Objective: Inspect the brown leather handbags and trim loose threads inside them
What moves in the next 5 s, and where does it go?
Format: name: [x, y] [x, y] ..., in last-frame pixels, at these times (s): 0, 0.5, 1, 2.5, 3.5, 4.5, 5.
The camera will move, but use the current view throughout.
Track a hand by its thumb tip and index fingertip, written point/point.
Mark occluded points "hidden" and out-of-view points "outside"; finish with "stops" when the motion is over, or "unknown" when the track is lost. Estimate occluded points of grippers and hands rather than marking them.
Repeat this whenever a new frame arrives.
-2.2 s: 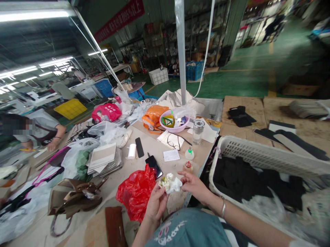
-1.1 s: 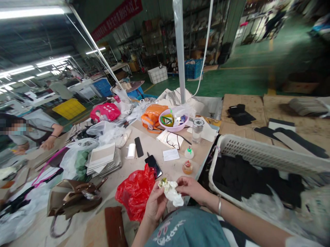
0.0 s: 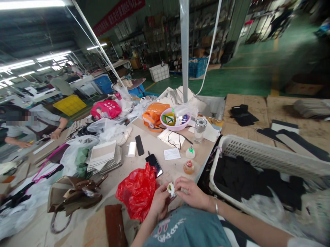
crumpled white tissue with green residue: [171, 189] [172, 182] [173, 186] [170, 180] [147, 180] hidden hidden
left hand: [175, 191]/[173, 185] [175, 188]/[173, 179] [173, 190]/[174, 182] [165, 182]/[167, 181] [144, 180]/[144, 178] unknown
right hand: [177, 191]/[176, 195] [179, 187]/[177, 185] [178, 185]/[176, 177] [173, 181]/[171, 178] unknown

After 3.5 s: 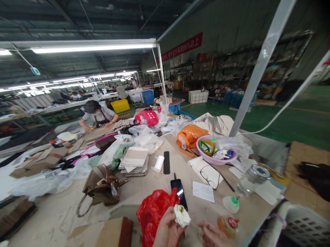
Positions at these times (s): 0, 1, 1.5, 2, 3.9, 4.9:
crumpled white tissue with green residue: [181, 215] hidden hidden outside hidden hidden

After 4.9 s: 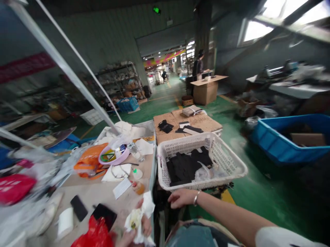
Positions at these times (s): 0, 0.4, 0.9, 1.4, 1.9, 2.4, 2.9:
crumpled white tissue with green residue: hidden [159, 213] [142, 210] [148, 213] [149, 207] hidden hidden
clean white tissue sheet: hidden [162, 193] [166, 195] [163, 205] [161, 206] [158, 216] [158, 206]
right hand: [172, 212]/[171, 207] [160, 202]/[164, 204] [169, 187]/[171, 189] [165, 198]/[157, 185] [165, 195]/[158, 183] [156, 218]/[145, 199] [157, 207]/[153, 185]

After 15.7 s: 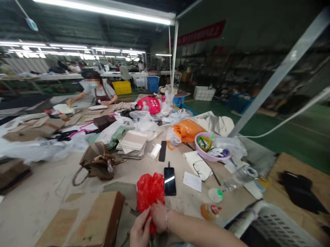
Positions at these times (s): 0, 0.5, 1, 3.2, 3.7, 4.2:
red plastic bag: [150, 194] [145, 190] [142, 205] [144, 175] [147, 182] [145, 190]
left hand: [151, 219]/[151, 210] [139, 195]/[140, 188] [138, 211]/[139, 206] unknown

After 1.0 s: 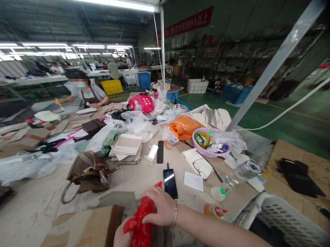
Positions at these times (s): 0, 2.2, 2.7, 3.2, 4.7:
red plastic bag: [141, 221] [140, 187] [144, 195] [143, 203] [163, 221]
right hand: [144, 229]/[142, 198] [158, 191]/[155, 189] [158, 198]/[158, 202] [170, 205]/[169, 208] [181, 195]/[179, 189]

